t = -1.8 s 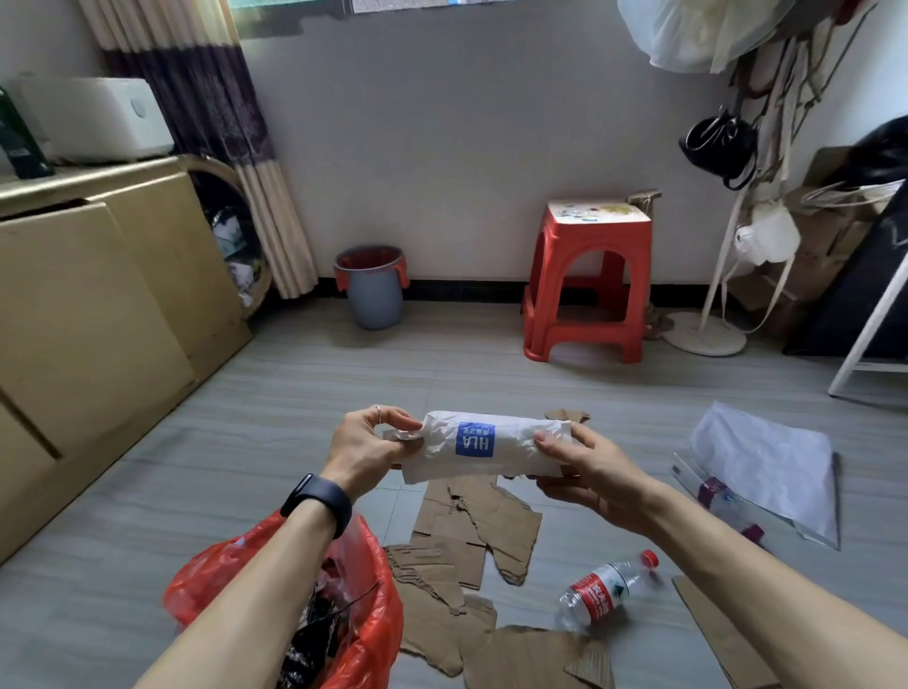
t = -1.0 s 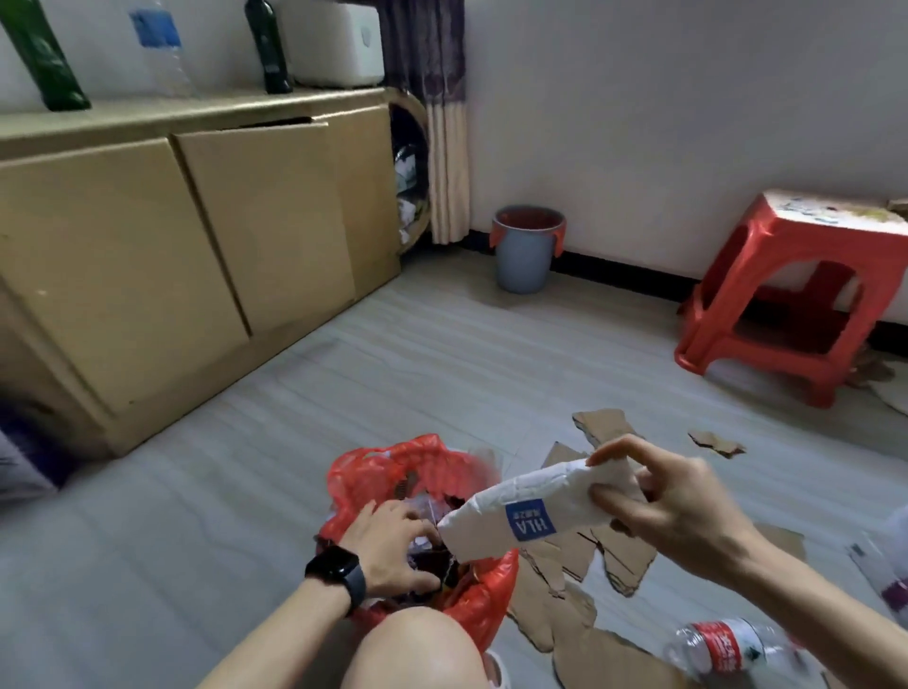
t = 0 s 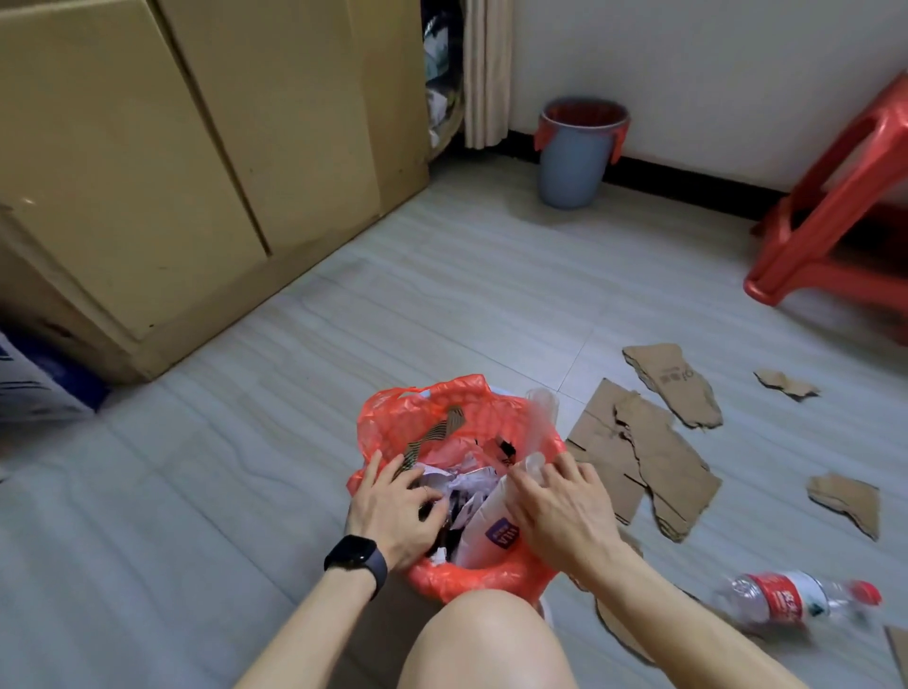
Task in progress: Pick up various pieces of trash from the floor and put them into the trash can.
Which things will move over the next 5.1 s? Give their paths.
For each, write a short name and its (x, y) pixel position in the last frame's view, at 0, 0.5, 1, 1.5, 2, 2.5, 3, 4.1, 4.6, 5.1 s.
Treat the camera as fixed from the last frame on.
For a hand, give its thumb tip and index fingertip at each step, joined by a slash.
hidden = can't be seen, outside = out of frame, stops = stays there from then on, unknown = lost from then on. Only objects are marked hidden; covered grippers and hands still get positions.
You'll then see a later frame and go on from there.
white HLA plastic bag: (497, 521) (504, 491) (537, 454) stops
left hand: (444, 508)/(439, 506) (434, 475)/(430, 441) (443, 460)/(433, 429) (789, 444)/(812, 400) outside outside outside outside outside outside
right hand: (522, 503)/(527, 484) (520, 459)/(515, 430) (548, 455)/(548, 423) outside outside outside outside outside outside outside

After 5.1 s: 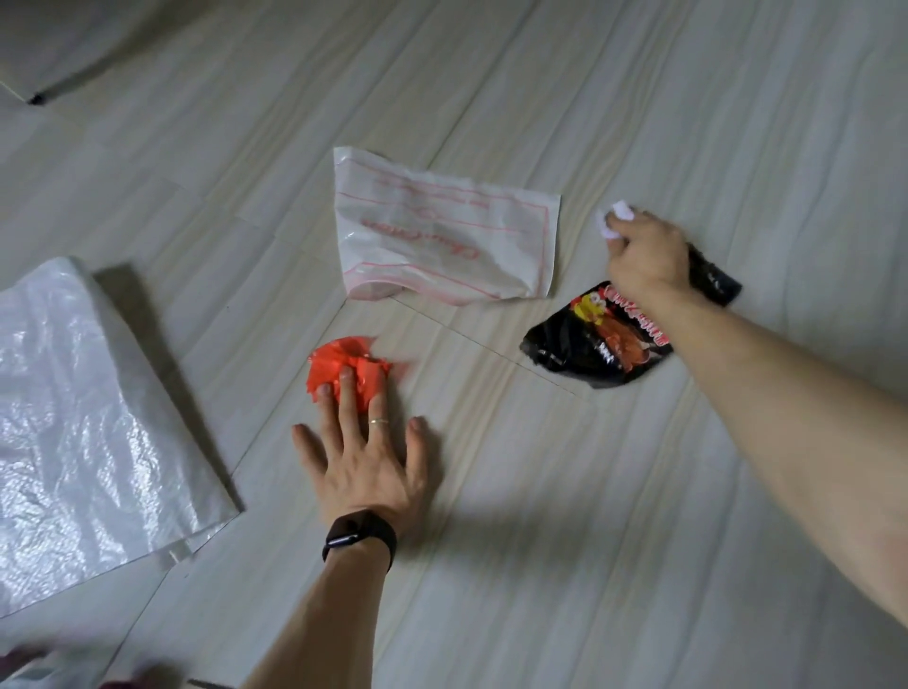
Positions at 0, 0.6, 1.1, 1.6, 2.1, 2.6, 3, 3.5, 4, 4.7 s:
black snack wrapper: (624, 324) (536, 639) outside outside outside outside outside outside outside outside
red plastic scrap: (346, 374) (382, 437) outside hidden hidden hidden hidden hidden hidden hidden
crumpled white paper ball: (607, 227) (477, 540) outside hidden hidden hidden hidden hidden hidden hidden
crumpled white paper strip: (623, 212) (506, 522) outside hidden hidden hidden hidden hidden hidden hidden
left hand: (411, 422)/(369, 378) (375, 489)/(376, 469) outside unknown
right hand: (615, 232)/(608, 223) (485, 566)/(469, 538) outside unknown

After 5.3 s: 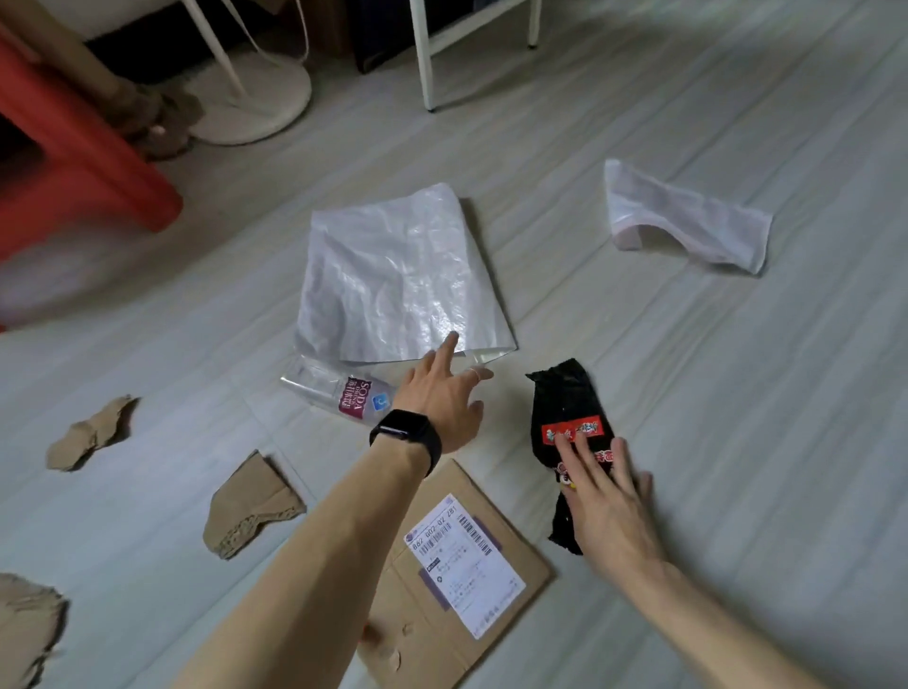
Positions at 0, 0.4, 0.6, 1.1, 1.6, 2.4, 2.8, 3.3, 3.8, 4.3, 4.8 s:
large translucent white plastic bag: (397, 277) (411, 281) (424, 285) (169, 447) hidden hidden hidden hidden hidden hidden hidden
black snack wrapper: (572, 448) (573, 449) (571, 443) (503, 504) hidden hidden hidden hidden hidden hidden hidden
left hand: (479, 400)/(489, 363) (484, 362)/(493, 350) (459, 353)/(481, 345) outside unknown
right hand: (571, 507)/(564, 449) (573, 500)/(559, 439) (574, 493)/(558, 435) (514, 511)/(488, 460) unknown

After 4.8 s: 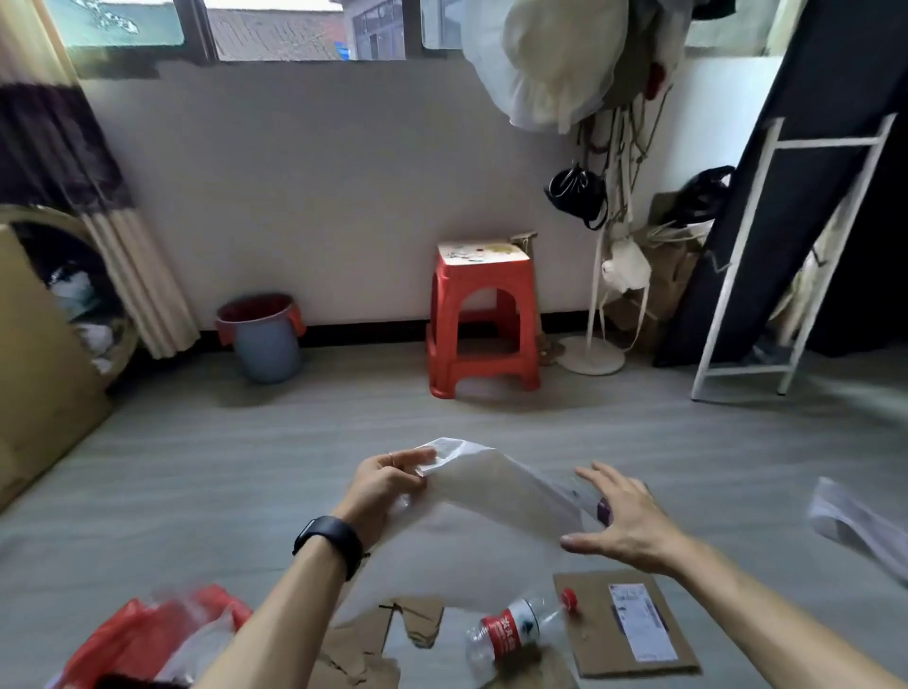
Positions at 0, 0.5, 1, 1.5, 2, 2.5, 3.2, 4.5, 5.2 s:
large translucent white plastic bag: (468, 528) (449, 569) (497, 580) (512, 618) (498, 568) (486, 554) (477, 573) (492, 549) (477, 553)
left hand: (425, 493)/(439, 463) (399, 519)/(407, 479) (391, 497)/(382, 495) (397, 493)/(393, 508) (375, 490)/(393, 483) (382, 498)/(381, 471) (366, 469)/(363, 498) (371, 485)/(375, 480) (370, 499)/(372, 476)
right hand: (559, 541)/(575, 466) (544, 495)/(541, 496) (575, 495)/(576, 495) (591, 503)/(584, 498) (602, 466)/(584, 488) (579, 497)/(577, 481) (576, 489)/(567, 477) (580, 481)/(567, 471) (568, 498)/(564, 483)

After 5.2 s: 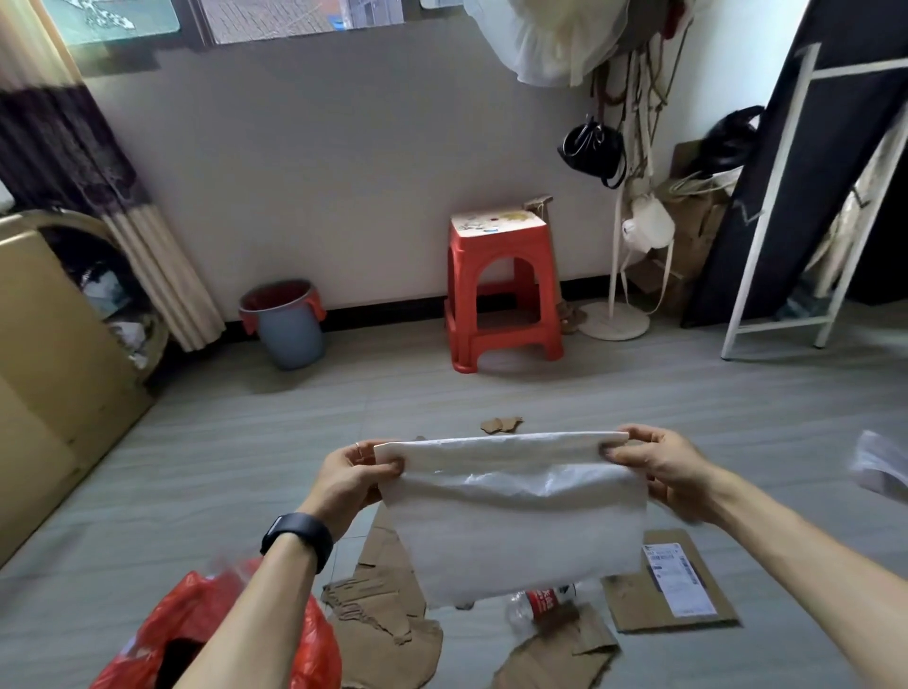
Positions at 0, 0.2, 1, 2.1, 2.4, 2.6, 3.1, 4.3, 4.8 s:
large translucent white plastic bag: (514, 514) (517, 496) (500, 504) (511, 527) (508, 499) (513, 507) (500, 492) (478, 469) (402, 487)
left hand: (405, 467)/(405, 446) (401, 457)/(406, 450) (399, 468)/(398, 460) (398, 471)/(400, 456) (387, 470)/(385, 457) (388, 470)/(394, 464) (384, 474)/(384, 460) (372, 486)/(373, 464) (296, 515)/(298, 498)
right hand: (602, 457)/(597, 443) (612, 449)/(596, 438) (607, 456)/(589, 446) (595, 460)/(588, 448) (596, 455)/(589, 445) (613, 448)/(590, 444) (605, 456)/(589, 445) (586, 464)/(576, 443) (498, 449)/(495, 457)

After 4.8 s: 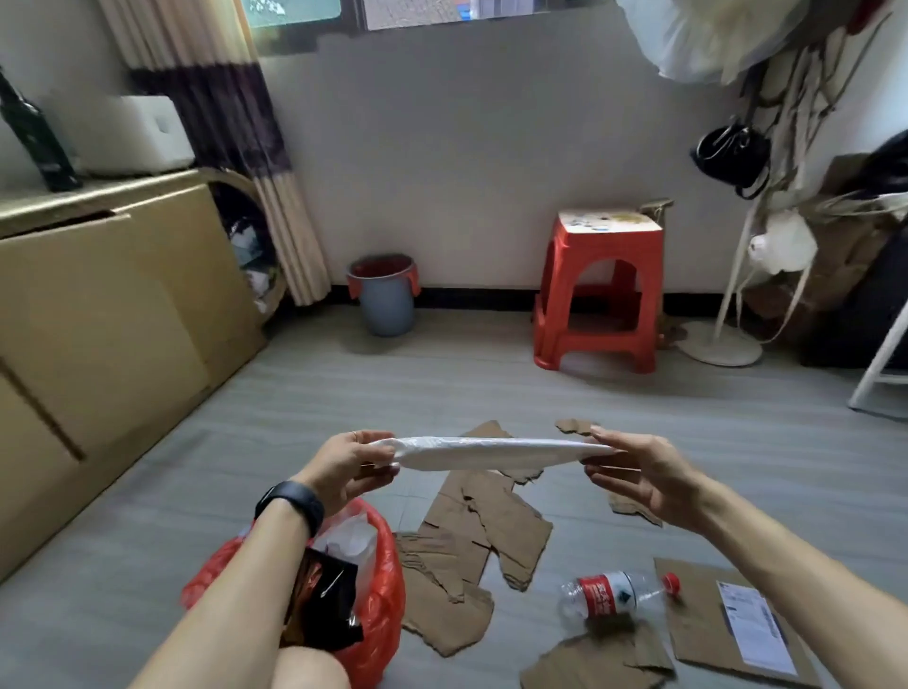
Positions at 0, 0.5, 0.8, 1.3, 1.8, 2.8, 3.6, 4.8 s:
large translucent white plastic bag: (494, 453) (407, 490) (395, 509) (322, 578) (324, 569) (338, 566) hidden hidden
left hand: (395, 458)/(396, 444) (348, 630)/(339, 546) (289, 586)/(323, 529) (297, 640)/(309, 542) (320, 636)/(302, 579) (287, 626)/(309, 613) (661, 491)/(678, 487) (906, 643)/(900, 584)
right hand: (591, 438)/(584, 446) (467, 423)/(467, 411) (457, 434)/(458, 423) (341, 532)/(330, 529) (359, 574)/(347, 536) (369, 571)/(363, 540) (849, 563)/(830, 530) outside

